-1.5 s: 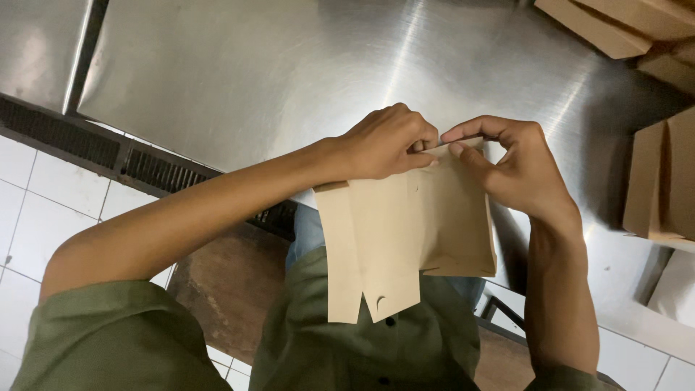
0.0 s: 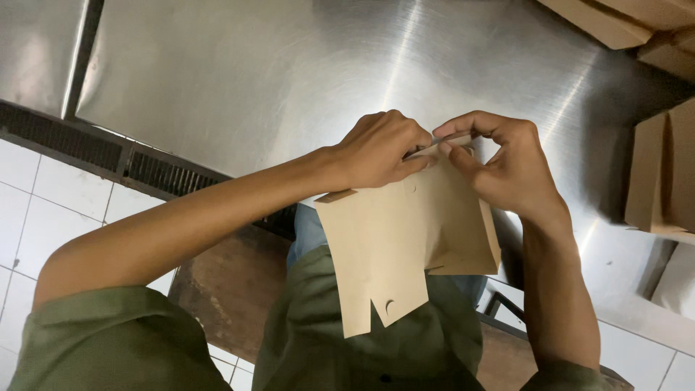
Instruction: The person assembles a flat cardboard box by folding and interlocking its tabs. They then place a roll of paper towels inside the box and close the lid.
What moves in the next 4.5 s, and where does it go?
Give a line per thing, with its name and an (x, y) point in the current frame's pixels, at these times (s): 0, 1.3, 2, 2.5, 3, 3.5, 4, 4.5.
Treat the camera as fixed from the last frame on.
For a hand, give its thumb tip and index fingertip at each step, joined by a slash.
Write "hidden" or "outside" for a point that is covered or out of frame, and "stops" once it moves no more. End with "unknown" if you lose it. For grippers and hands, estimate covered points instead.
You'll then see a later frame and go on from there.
brown cardboard takeaway box: (413, 223) (365, 196) (380, 187) (389, 183) (394, 186) (388, 177) (371, 167) (374, 175)
left hand: (430, 157)/(395, 155) (410, 142)/(416, 128) (412, 125)/(413, 137) (437, 120)/(424, 135) (439, 126)/(430, 138) (432, 131)/(419, 136) (418, 132)/(433, 90) (413, 138)/(417, 120)
right hand: (449, 147)/(437, 138) (446, 144)/(439, 123) (453, 123)/(449, 108) (469, 108)/(467, 95) (463, 113)/(463, 97) (457, 114)/(454, 98) (459, 113)/(458, 97) (442, 123)/(443, 108)

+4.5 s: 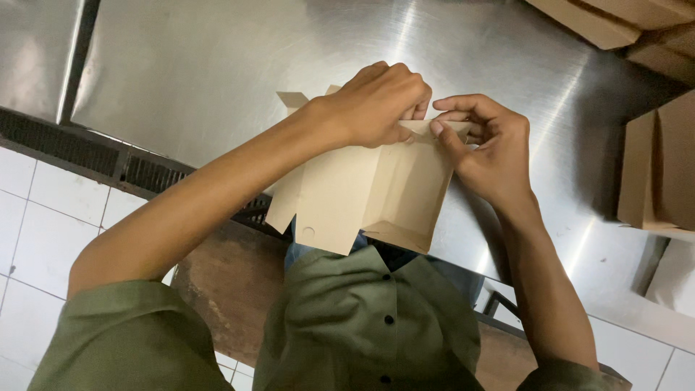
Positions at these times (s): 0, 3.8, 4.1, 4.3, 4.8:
brown cardboard takeaway box: (369, 176) (413, 115) (412, 111) (413, 111) (407, 114)
left hand: (407, 139)/(411, 121) (375, 71)/(369, 52) (374, 77)/(365, 41) (369, 76)/(361, 40) (368, 65)/(364, 52)

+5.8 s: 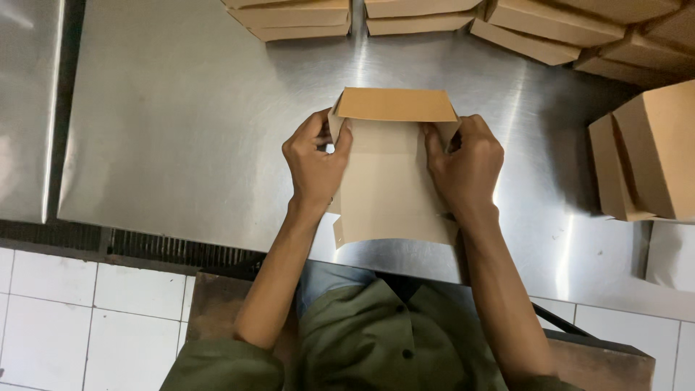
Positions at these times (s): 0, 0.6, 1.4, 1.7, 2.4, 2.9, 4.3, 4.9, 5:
brown cardboard takeaway box: (389, 163) (384, 162) (389, 166) (390, 168) (396, 172) (374, 151) (396, 188) (402, 172) (405, 169)
left hand: (346, 124)/(341, 114) (342, 123)/(340, 112) (353, 133)/(347, 109) (349, 133)/(347, 108) (349, 139)/(359, 120) (314, 132)/(313, 108) (392, 119)/(388, 106) (407, 104)/(406, 105) (412, 97)/(413, 101)
right hand: (429, 129)/(449, 146) (426, 135)/(446, 156) (427, 139)/(441, 155) (432, 138)/(441, 154) (439, 134)/(448, 158) (437, 143)/(450, 109) (444, 122)/(456, 114) (450, 100)/(451, 96) (447, 104)/(446, 102)

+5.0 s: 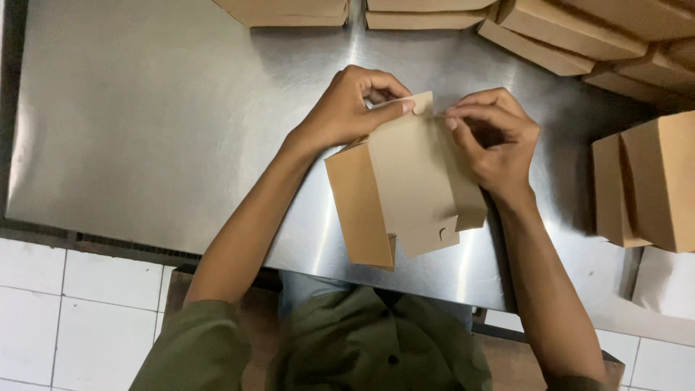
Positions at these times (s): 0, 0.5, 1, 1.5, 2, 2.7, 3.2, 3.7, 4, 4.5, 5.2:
brown cardboard takeaway box: (400, 182) (413, 160) (504, 181) (518, 184) (508, 155) (511, 157) (508, 159) (516, 155) (514, 155) (504, 162) (500, 174)
left hand: (412, 105)/(412, 109) (410, 71)/(408, 77) (453, 178)/(461, 169) (473, 182)/(484, 170) (465, 149)/(473, 135) (464, 148)/(473, 135) (460, 152)/(468, 145) (470, 164)/(473, 154) (467, 160)/(471, 149) (447, 171)/(465, 133) (422, 174)/(467, 144)
right hand: (448, 114)/(449, 113) (472, 137)/(473, 114) (641, 206)/(527, 173) (567, 185)/(566, 207) (507, 148)/(499, 165) (494, 157)/(480, 164) (487, 159)/(480, 164) (503, 163)/(493, 157) (488, 155)/(482, 165) (453, 175)/(461, 191) (451, 180)/(456, 181)

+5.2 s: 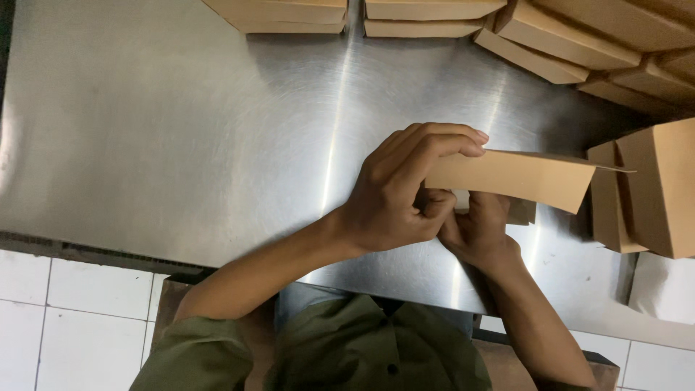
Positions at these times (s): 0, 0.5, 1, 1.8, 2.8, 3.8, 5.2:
brown cardboard takeaway box: (502, 182) (501, 185) (500, 186) (531, 169) (513, 161) (470, 135) (447, 129)
left hand: (425, 183)/(472, 153) (428, 171)/(476, 155) (431, 173)/(478, 154) (458, 149)/(464, 142) (437, 128)/(445, 115) (390, 84)/(400, 81) (382, 67)/(381, 85)
right hand: (452, 188)/(456, 188) (442, 180)/(448, 173) (444, 177)/(448, 179) (481, 154)/(461, 204) (437, 163)/(447, 130) (415, 248)/(410, 191) (528, 110)/(527, 104)

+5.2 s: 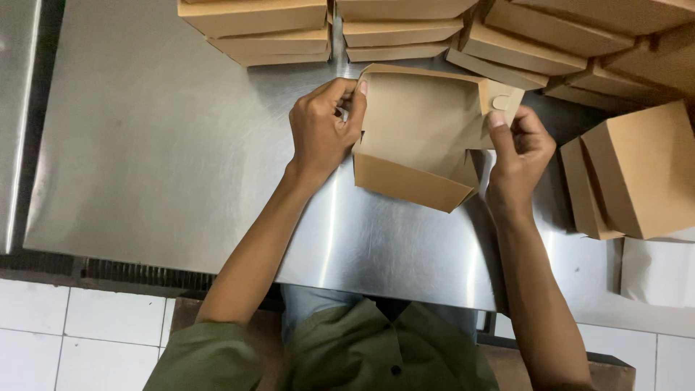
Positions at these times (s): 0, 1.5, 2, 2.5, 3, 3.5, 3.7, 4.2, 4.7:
brown cardboard takeaway box: (424, 136) (407, 140) (404, 137) (403, 136) (398, 141) (401, 150) (399, 151) (372, 160) (377, 177)
left hand: (360, 86)/(361, 102) (348, 87)/(353, 105) (357, 77)/(359, 86) (355, 75)/(353, 93) (350, 83)/(352, 89) (372, 99)/(358, 92) (456, 177)/(441, 152) (412, 182)/(404, 171) (413, 206)/(416, 198)
right hand: (495, 115)/(494, 110) (476, 119)/(474, 125) (480, 121)/(473, 129) (479, 123)/(475, 132) (475, 124)/(472, 133) (488, 126)/(487, 114) (504, 136)/(506, 128) (452, 162)/(458, 142) (458, 164)/(455, 153)

